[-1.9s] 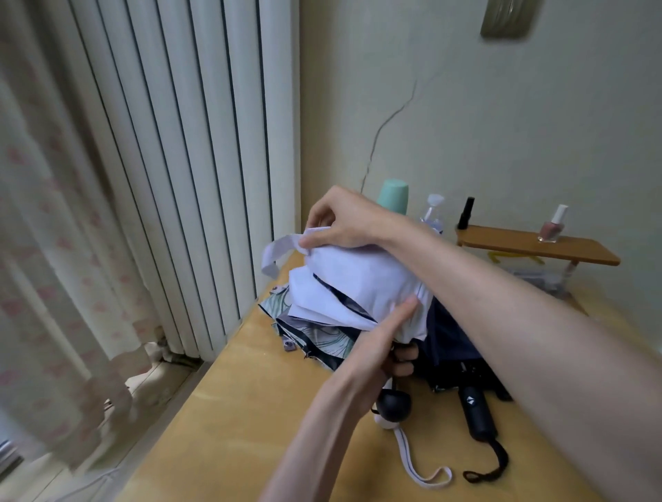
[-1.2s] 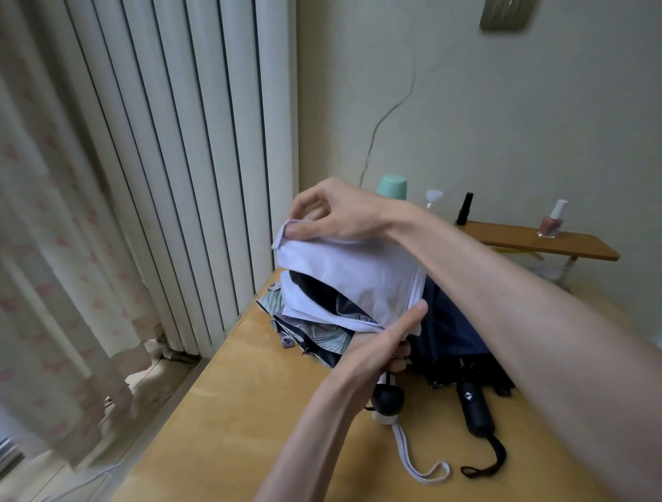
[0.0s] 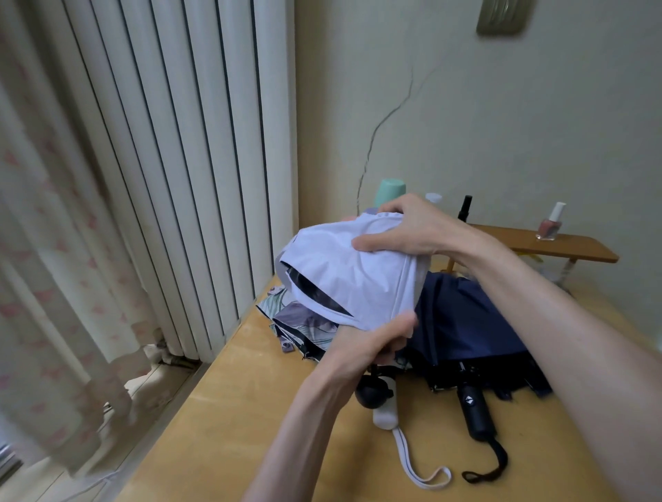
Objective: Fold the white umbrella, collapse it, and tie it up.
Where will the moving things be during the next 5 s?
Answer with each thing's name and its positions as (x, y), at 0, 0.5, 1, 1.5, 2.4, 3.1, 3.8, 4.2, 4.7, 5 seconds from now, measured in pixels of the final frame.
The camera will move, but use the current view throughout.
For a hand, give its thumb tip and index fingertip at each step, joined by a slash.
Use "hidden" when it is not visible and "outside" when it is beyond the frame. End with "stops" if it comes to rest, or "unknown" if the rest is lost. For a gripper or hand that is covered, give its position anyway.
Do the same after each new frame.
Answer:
white folding umbrella: (362, 272) (373, 279) (404, 276) (400, 291) (404, 311) (409, 316) (420, 324) (415, 317) stops
left hand: (416, 311)/(405, 324) (401, 303)/(398, 310) (300, 248)/(335, 263) (306, 265)/(314, 259) (297, 268)/(305, 264) (270, 267)/(257, 254) (312, 288)/(308, 291) (290, 298)/(316, 244) (337, 280)/(319, 284) (344, 309)/(361, 285)
right hand: (354, 246)/(389, 241) (382, 254)/(377, 244) (410, 250)/(406, 239) (386, 243)/(393, 246) (394, 270)/(411, 252) (396, 287)/(403, 245) (411, 291)/(417, 261) (410, 293)/(438, 265) (409, 294)/(437, 263) (407, 299)/(439, 266)

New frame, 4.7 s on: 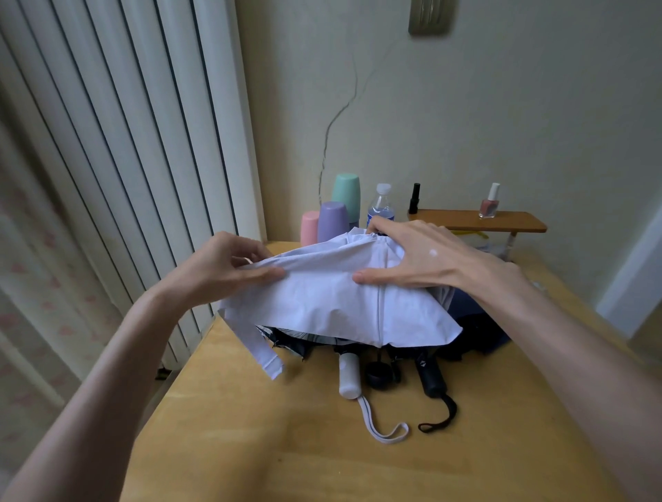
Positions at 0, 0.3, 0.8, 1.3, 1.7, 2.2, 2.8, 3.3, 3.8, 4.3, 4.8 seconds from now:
white folding umbrella: (362, 294) (365, 294) (365, 296) (368, 294) (369, 295) (370, 295) (377, 293) (374, 294) (367, 283) (370, 275) (367, 274)
left hand: (290, 268)/(276, 274) (300, 294)/(315, 271) (338, 273)/(359, 259) (340, 269)/(352, 256) (338, 268)/(353, 258) (325, 275)/(322, 264) (278, 295)/(289, 280) (283, 259)/(275, 257) (372, 319)/(341, 318) (394, 303)/(394, 339) (361, 304)/(305, 293)
right hand: (356, 274)/(380, 245) (354, 278)/(382, 247) (346, 270)/(358, 242) (349, 260)/(371, 252) (351, 268)/(350, 243) (357, 259)/(368, 256) (366, 261)/(380, 260) (360, 272)/(387, 262) (357, 253)/(391, 250) (361, 238)/(377, 240) (363, 239)/(390, 241)

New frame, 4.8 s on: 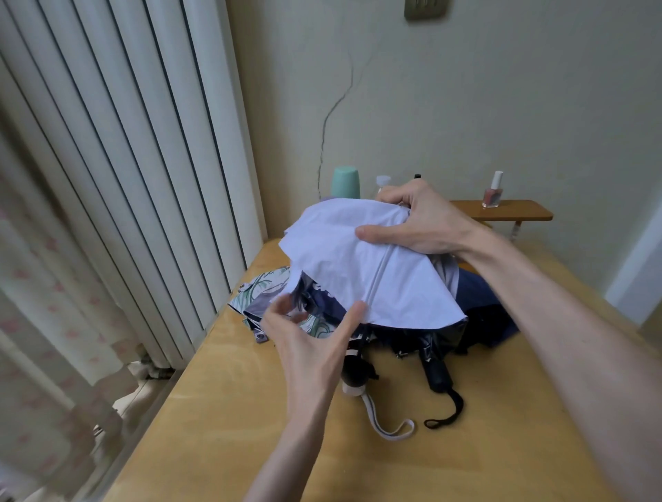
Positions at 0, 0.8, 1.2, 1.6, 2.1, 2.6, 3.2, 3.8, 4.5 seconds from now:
white folding umbrella: (367, 269) (367, 278) (369, 282) (356, 286) (331, 265) (325, 255) (328, 258) (336, 259) (336, 260)
left hand: (361, 300)/(304, 290) (382, 289)/(340, 245) (395, 294)/(364, 271) (370, 287)/(350, 318) (326, 288)/(334, 281) (336, 269)/(334, 277) (329, 274)/(333, 282) (331, 276)/(334, 283) (331, 281)/(331, 280)
right hand: (362, 234)/(389, 234) (345, 236)/(350, 207) (336, 239)/(334, 212) (322, 250)/(324, 223) (347, 321)/(348, 239) (407, 265)/(403, 256) (434, 270)/(430, 259) (462, 270)/(460, 254) (457, 252)/(462, 237)

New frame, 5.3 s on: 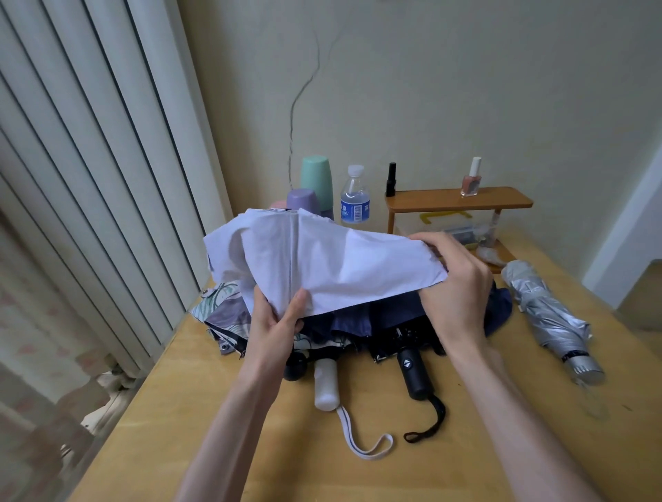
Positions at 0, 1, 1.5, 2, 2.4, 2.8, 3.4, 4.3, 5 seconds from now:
white folding umbrella: (305, 262) (297, 260) (302, 260) (292, 259) (287, 265) (287, 265) (288, 261) (277, 255) (260, 252)
left hand: (303, 290)/(285, 269) (292, 286)/(278, 274) (298, 287)/(280, 270) (288, 285)/(273, 272) (284, 292)/(266, 267) (281, 292)/(266, 272) (273, 278)/(264, 271) (321, 318)/(295, 273) (302, 280)/(306, 287)
right hand: (421, 261)/(417, 241) (418, 261)/(420, 244) (430, 256)/(441, 252) (403, 271)/(404, 230) (375, 282)/(376, 289) (395, 288)/(402, 294) (396, 278)/(395, 272) (371, 220)/(346, 213) (246, 217)/(242, 219)

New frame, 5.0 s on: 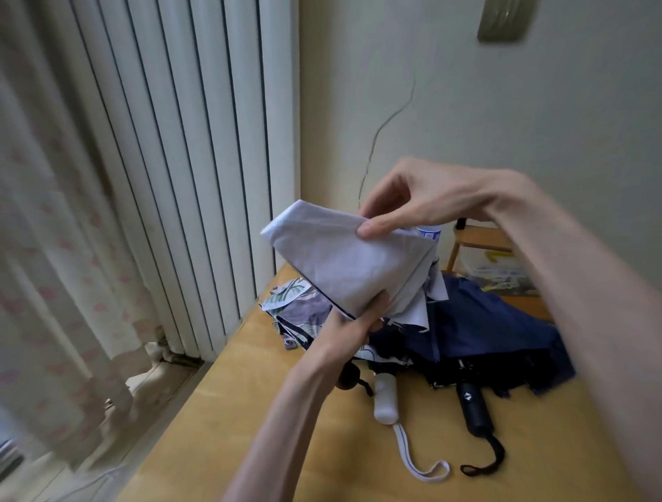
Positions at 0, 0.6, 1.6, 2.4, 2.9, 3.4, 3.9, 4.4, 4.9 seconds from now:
white folding umbrella: (357, 264) (354, 262) (360, 263) (371, 265) (381, 269) (354, 260) (360, 271) (365, 277) (367, 272)
left hand: (384, 296)/(384, 303) (383, 293)/(379, 289) (377, 274)/(383, 289) (338, 265)/(338, 273) (420, 297)/(353, 243) (366, 286)/(358, 301) (349, 274)/(350, 281) (360, 284)/(356, 292) (357, 281)/(351, 285)
right hand: (364, 234)/(354, 234) (347, 218)/(350, 221) (335, 221)/(357, 227) (362, 223)/(375, 224) (357, 218)/(369, 204) (389, 254)/(379, 222) (457, 275)/(461, 288) (455, 294)/(460, 285) (490, 307)/(479, 302)

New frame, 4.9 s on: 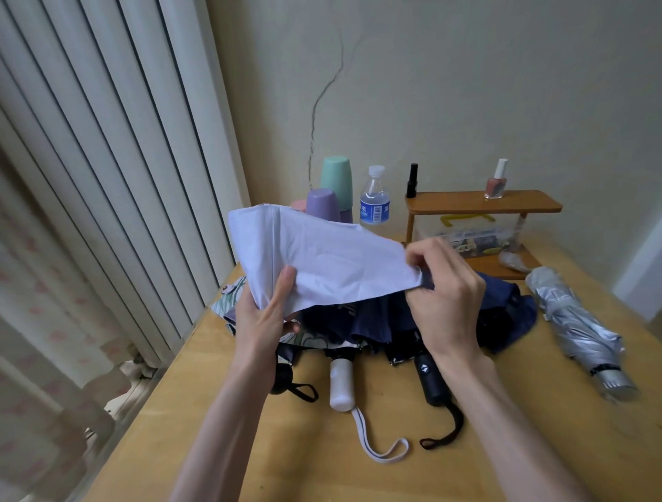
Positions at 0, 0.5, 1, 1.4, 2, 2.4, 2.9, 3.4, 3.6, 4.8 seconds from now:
white folding umbrella: (300, 257) (299, 255) (301, 253) (307, 257) (314, 258) (295, 263) (298, 262) (296, 258) (297, 258) (296, 245)
left hand: (291, 268)/(290, 273) (292, 266)/(293, 272) (296, 265)/(298, 267) (299, 266)/(303, 267) (307, 268)/(306, 272) (284, 275)/(281, 287) (287, 272)/(284, 281) (287, 269)/(284, 277) (287, 270)/(283, 278) (338, 313)/(308, 260)
right hand: (431, 274)/(417, 271) (423, 270)/(421, 255) (425, 261)/(439, 250) (422, 268)/(427, 250) (446, 281)/(441, 256) (385, 316)/(372, 266) (402, 280)/(400, 270) (408, 264)/(404, 238) (404, 255)/(403, 260) (358, 205)/(341, 196)

